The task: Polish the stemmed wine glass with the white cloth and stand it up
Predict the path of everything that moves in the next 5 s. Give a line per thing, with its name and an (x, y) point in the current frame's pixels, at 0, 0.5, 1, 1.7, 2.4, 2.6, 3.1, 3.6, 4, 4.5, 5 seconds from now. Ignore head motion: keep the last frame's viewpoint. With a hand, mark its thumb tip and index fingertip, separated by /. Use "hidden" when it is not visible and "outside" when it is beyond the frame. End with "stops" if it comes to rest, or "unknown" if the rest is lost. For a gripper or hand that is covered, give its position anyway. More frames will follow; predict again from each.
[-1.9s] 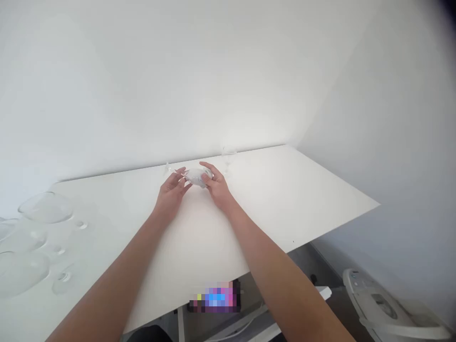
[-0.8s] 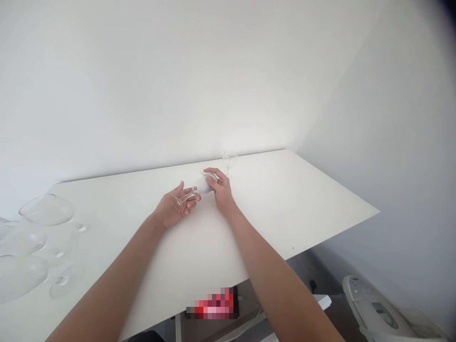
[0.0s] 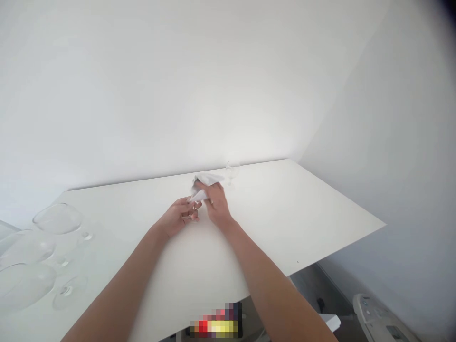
clear stemmed wine glass: (200, 188) (189, 193) (188, 193) (201, 190) (203, 187) (193, 192) (195, 191) (201, 190) (190, 189) (203, 190) (207, 187)
white cloth: (203, 186) (194, 189) (191, 191) (207, 180) (210, 181) (190, 193) (196, 188) (206, 183) (191, 191) (201, 187) (209, 184)
left hand: (198, 203)/(198, 204) (197, 205)/(193, 207) (195, 201)/(190, 198) (203, 197)/(205, 203) (204, 198)/(204, 202) (200, 196)/(197, 198) (201, 202)/(198, 201) (203, 195)/(201, 199) (197, 196)/(191, 204) (201, 196)/(202, 209) (197, 194)/(198, 206)
right hand: (204, 195)/(194, 184) (197, 203)/(185, 194) (193, 203)/(184, 197) (208, 185)/(202, 178) (211, 183)/(205, 178) (194, 202)/(187, 203) (198, 196)/(191, 191) (205, 188)/(200, 178) (197, 198)/(190, 190) (218, 175)/(197, 184) (226, 174)/(207, 171)

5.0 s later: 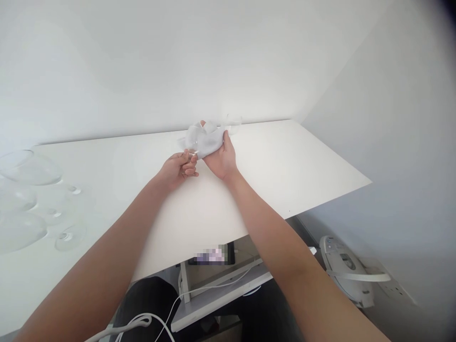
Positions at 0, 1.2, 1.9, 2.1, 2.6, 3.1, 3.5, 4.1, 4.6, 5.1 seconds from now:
clear stemmed wine glass: (202, 143) (206, 146) (190, 137) (184, 141) (177, 142) (176, 143) (173, 142) (174, 142) (168, 145) (180, 142)
white cloth: (204, 140) (208, 142) (191, 148) (189, 159) (186, 163) (184, 171) (183, 167) (183, 167) (208, 144) (204, 149)
left hand: (191, 150)/(193, 163) (199, 151)/(190, 169) (197, 150)/(188, 152) (178, 136)/(183, 140) (170, 134)/(182, 141) (164, 133)/(183, 140) (164, 133)/(179, 140) (167, 135)/(182, 138) (154, 132)/(168, 136) (180, 142)/(175, 133)
right hand: (224, 128)/(202, 123) (218, 130)/(214, 141) (186, 145)/(191, 145) (191, 146)/(191, 154) (179, 152)/(186, 160) (181, 151)/(185, 166) (179, 154)/(185, 164) (179, 157)/(187, 162) (213, 133)/(211, 141) (205, 136)/(208, 147)

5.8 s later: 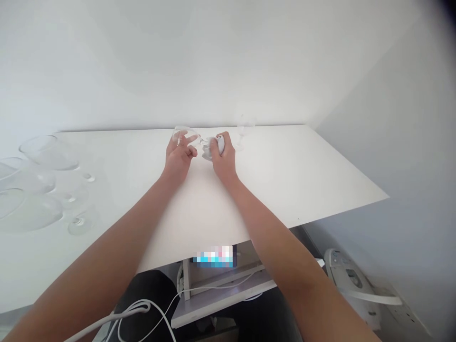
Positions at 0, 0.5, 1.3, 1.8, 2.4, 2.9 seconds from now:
clear stemmed wine glass: (189, 138) (190, 138) (182, 139) (178, 138) (194, 141) (212, 140)
white cloth: (213, 146) (214, 148) (213, 149) (193, 164) (194, 165) (204, 164)
left hand: (185, 132)/(188, 133) (188, 133)/(190, 135) (168, 124)/(180, 134) (185, 138)/(178, 125) (200, 142)/(195, 133) (198, 141)/(190, 135)
right hand: (211, 138)/(216, 145) (211, 139)/(217, 145) (215, 134)/(212, 143) (187, 162)/(185, 163) (195, 166)/(187, 160) (205, 162)/(205, 158)

